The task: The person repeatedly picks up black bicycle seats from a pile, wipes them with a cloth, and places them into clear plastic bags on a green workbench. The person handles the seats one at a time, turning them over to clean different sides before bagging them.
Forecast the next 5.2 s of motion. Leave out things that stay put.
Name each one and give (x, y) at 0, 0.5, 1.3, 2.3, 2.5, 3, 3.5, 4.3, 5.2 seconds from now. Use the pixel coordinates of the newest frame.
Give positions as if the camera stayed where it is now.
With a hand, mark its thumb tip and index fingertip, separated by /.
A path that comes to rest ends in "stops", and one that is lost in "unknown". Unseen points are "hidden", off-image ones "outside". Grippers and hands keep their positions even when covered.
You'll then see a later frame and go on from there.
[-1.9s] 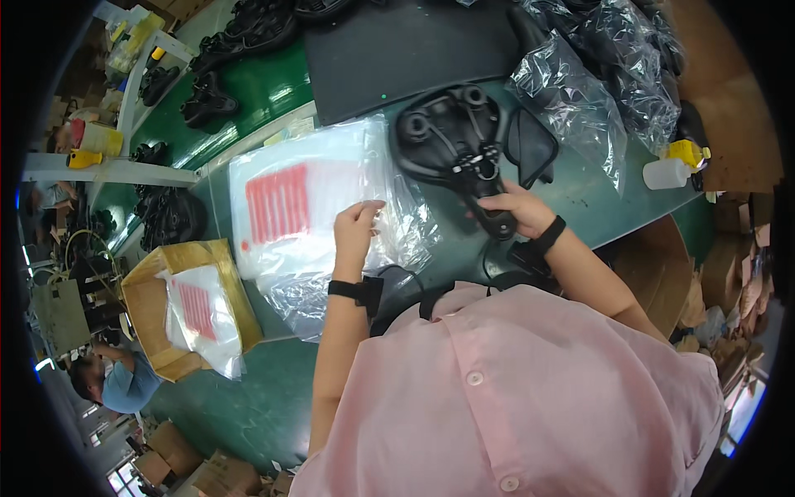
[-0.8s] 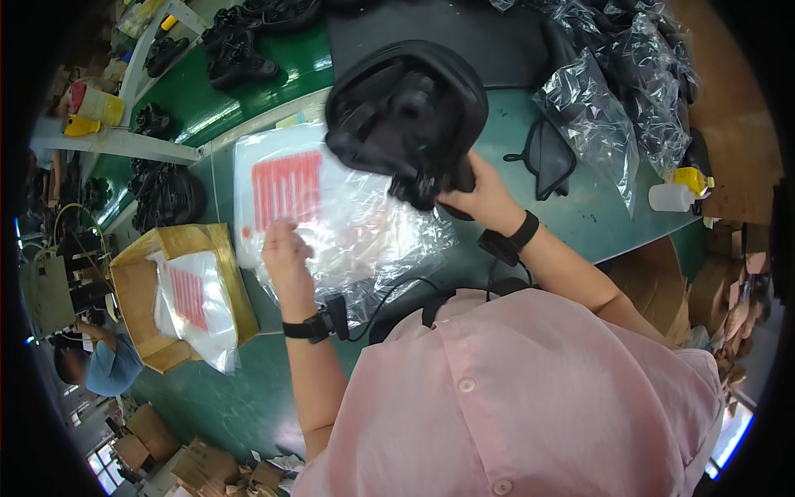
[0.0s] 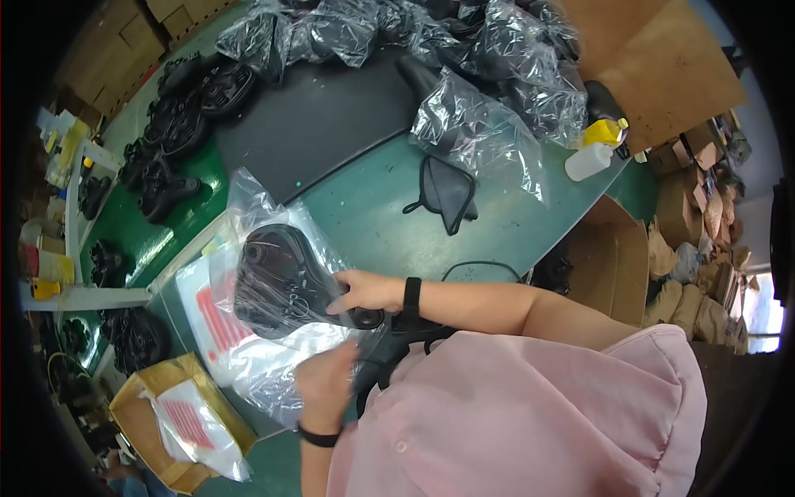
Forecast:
black bicycle seat: (288, 283) (328, 213) (378, 155) outside outside outside hidden hidden hidden
clear plastic bag: (273, 267) (329, 188) (408, 139) outside outside outside hidden hidden hidden
black bicycle seat: (441, 102) (441, 102) (441, 102) (433, 116) (424, 137) (396, 152) (413, 273) (424, 293) (574, 145)
clear plastic bag: (478, 130) (478, 130) (478, 130) (446, 159) (438, 167) (354, 98) (366, 287) (377, 274) (459, 130)
left hand: (335, 351)/(338, 347) (301, 288)/(300, 289) (403, 282)/(405, 282) (365, 287)/(372, 284) (374, 222)/(386, 225) (395, 190)/(390, 177) (307, 240)/(304, 209) (317, 257)/(328, 265) (294, 318)/(294, 307)
right hand: (331, 312)/(328, 301) (375, 265)/(365, 262) (384, 243)/(390, 218) (418, 79)/(430, 95) (390, 106)/(401, 113) (388, 104)/(420, 143) (371, 173)/(398, 203) (421, 248)/(420, 240) (508, 36)/(510, 47)

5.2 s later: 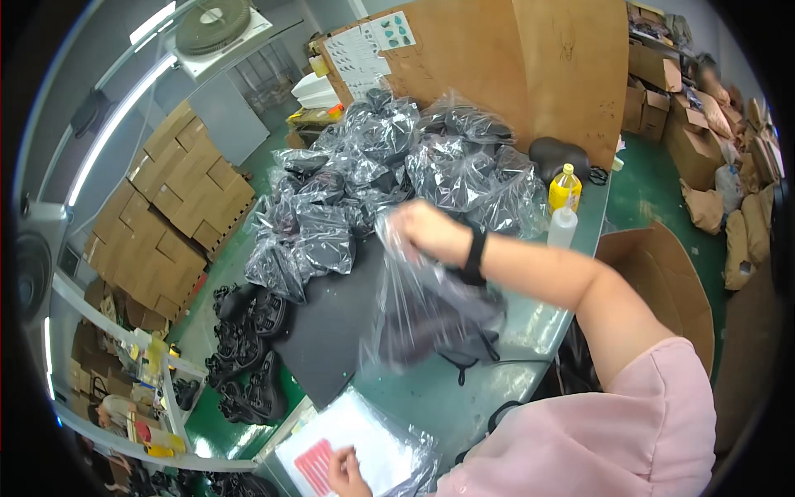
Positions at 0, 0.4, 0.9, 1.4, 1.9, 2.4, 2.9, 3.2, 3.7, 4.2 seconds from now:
black bicycle seat: (265, 388) (265, 388) (265, 388) (290, 387) (355, 429) (379, 418) (390, 357) (406, 353) (384, 363) (364, 384)
black bicycle seat: hidden hidden (249, 495) (249, 495) (249, 495) (249, 495) outside outside (205, 493) (417, 447)
left hand: (350, 460)/(351, 454) outside (259, 422)/(256, 423) (283, 387)/(273, 377) (331, 428)/(314, 407) (332, 431)/(322, 426) (254, 485)/(247, 489) (256, 495)/outside outside (396, 440)/(401, 448)
right hand: (397, 228)/(399, 239) (379, 108)/(374, 104) (369, 341)/(357, 324) (384, 351)/(368, 325) (383, 428)/(363, 397) (404, 395)/(410, 430) (427, 375)/(410, 341) (439, 375)/(427, 343) (421, 377)/(405, 346) (437, 379)/(421, 371)

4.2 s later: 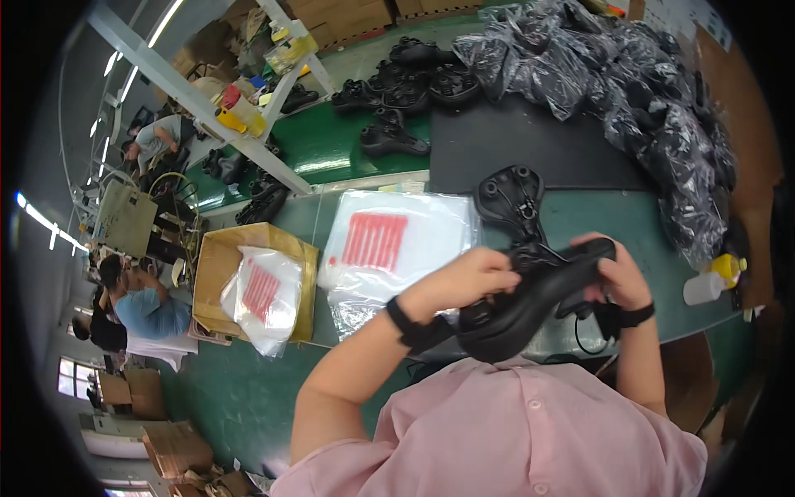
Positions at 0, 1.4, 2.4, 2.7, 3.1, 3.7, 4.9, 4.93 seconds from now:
black bicycle seat: (512, 207) (512, 207) (511, 241) (537, 242) (526, 258) (492, 245) (416, 248) (417, 252)
left hand: (514, 277)/(505, 289) (431, 308)/(436, 305) (425, 242)/(418, 226) (454, 282)/(437, 261) (440, 277)/(436, 274) (449, 285)/(446, 265) (374, 251)/(381, 254) (367, 251)/(374, 253)
right hand: (603, 265)/(583, 246) (621, 293)/(628, 277) (536, 291)/(515, 292) (552, 290)/(571, 261) (529, 301)/(544, 280) (513, 296)/(523, 268) (457, 279)/(455, 254) (457, 281)/(453, 256)

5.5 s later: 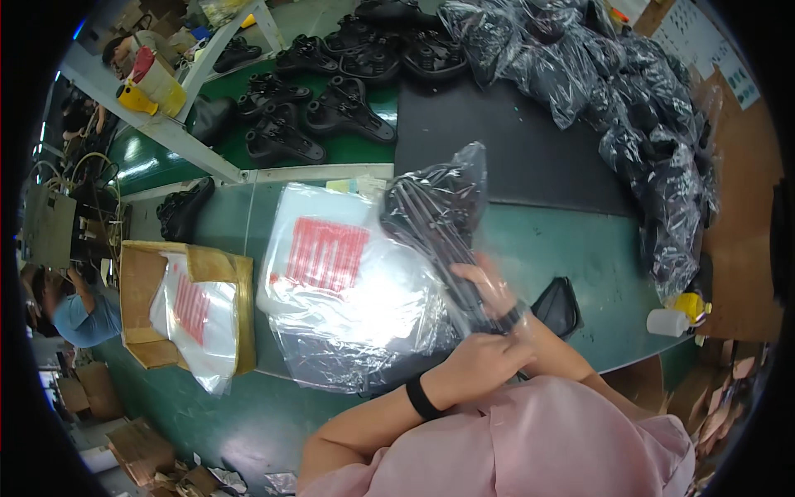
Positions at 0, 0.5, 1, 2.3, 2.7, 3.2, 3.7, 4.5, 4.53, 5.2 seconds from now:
black bicycle seat: (345, 112) (345, 112) (351, 106) (510, 280) (446, 279) (417, 271) (419, 253) (400, 307) (400, 309) (421, 258)
clear plastic bag: hidden (357, 270) (357, 270) (380, 292) (382, 297) (380, 307) (381, 316) (377, 318) (376, 317) (443, 273)
left hand: (521, 365)/(532, 351) (396, 312)/(397, 302) (415, 305)/(417, 283) (391, 282)/(386, 294) (364, 283)/(366, 290) (337, 299)/(337, 289) (404, 298)/(391, 305) (327, 283)/(338, 280) (324, 285)/(334, 281) (532, 366)/(550, 342)
right hand: (453, 270)/(451, 256) (459, 85)/(471, 69) (373, 129)/(375, 137) (503, 313)/(494, 301) (457, 312)/(465, 282) (446, 305)/(449, 277) (431, 291)/(419, 275) (443, 314)/(433, 285) (441, 314)/(431, 286) (438, 292)/(440, 261)

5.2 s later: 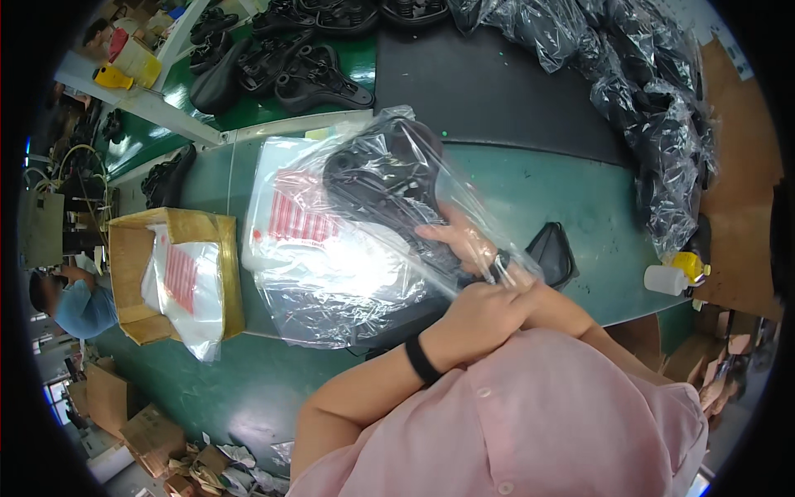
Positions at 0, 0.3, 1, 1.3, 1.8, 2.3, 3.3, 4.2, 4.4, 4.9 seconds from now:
black bicycle seat: (391, 184) (441, 140) outside outside hidden hidden hidden hidden hidden hidden
clear plastic bag: (416, 199) (452, 156) outside outside hidden hidden hidden hidden hidden hidden
black bicycle seat: (318, 80) (318, 80) (318, 80) (313, 72) (346, 91) (492, 152) (514, 219) (387, 235) (384, 218) (491, 149)
clear plastic bag: hidden hidden (362, 213) (347, 229) (349, 222) (362, 233) (359, 226) (351, 235) (378, 235) (481, 149)
left hand: (524, 312)/(542, 285) (481, 254)/(489, 232) (371, 271)/(370, 262) (331, 291)/(332, 284) (408, 287)/(396, 250) (355, 242)/(355, 230) (389, 237)/(384, 230) (319, 225)/(329, 218) (396, 263)/(405, 251) (499, 254)/(510, 223)
right hand: (420, 232)/(424, 202) (462, 203)/(464, 184) (483, 21)/(480, 14) (344, 109)/(351, 83) (431, 98)/(403, 77) (520, 224)/(474, 224) (519, 270)/(545, 235) (446, 256)/(434, 225) (436, 259)/(430, 228) (510, 178)/(501, 156)

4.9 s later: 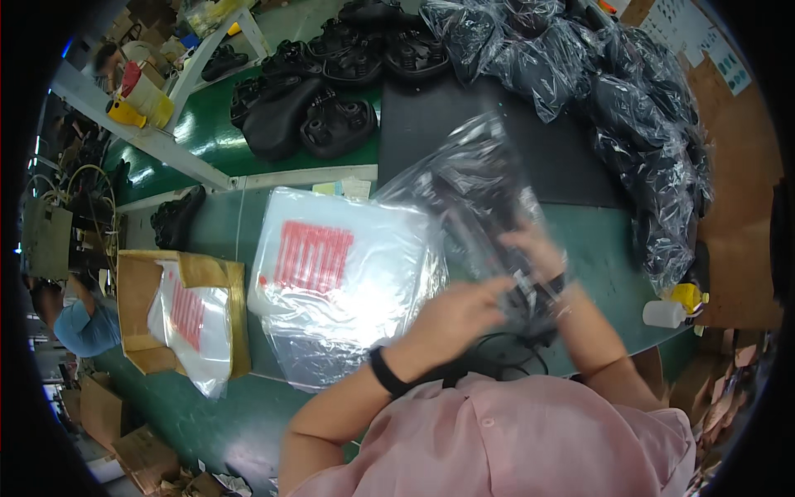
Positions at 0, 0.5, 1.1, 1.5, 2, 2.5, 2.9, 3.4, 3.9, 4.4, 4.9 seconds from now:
black bicycle seat: (338, 122) (336, 125) (411, 191) (497, 408) (534, 324) (543, 320) (561, 363) (531, 273) (516, 287) stops
left hand: (495, 313)/(505, 283) (302, 138)/(306, 150) (341, 228)/(338, 205) (394, 300)/(413, 278) (525, 367)/(557, 325) (529, 373)/(548, 347) (416, 255)/(411, 250) (403, 307)/(395, 286) (398, 296)/(394, 281) (402, 300)/(393, 290) (374, 283)/(363, 294)
right hand: (506, 237)/(498, 214) (540, 84)/(527, 84) (456, 226)/(469, 160) (524, 332)/(483, 280) (540, 300)/(487, 331) (524, 343)/(510, 328) (552, 367)/(512, 371) (535, 306)/(558, 274) (508, 309)/(505, 298) (510, 305)/(503, 298) (517, 312)/(512, 295)

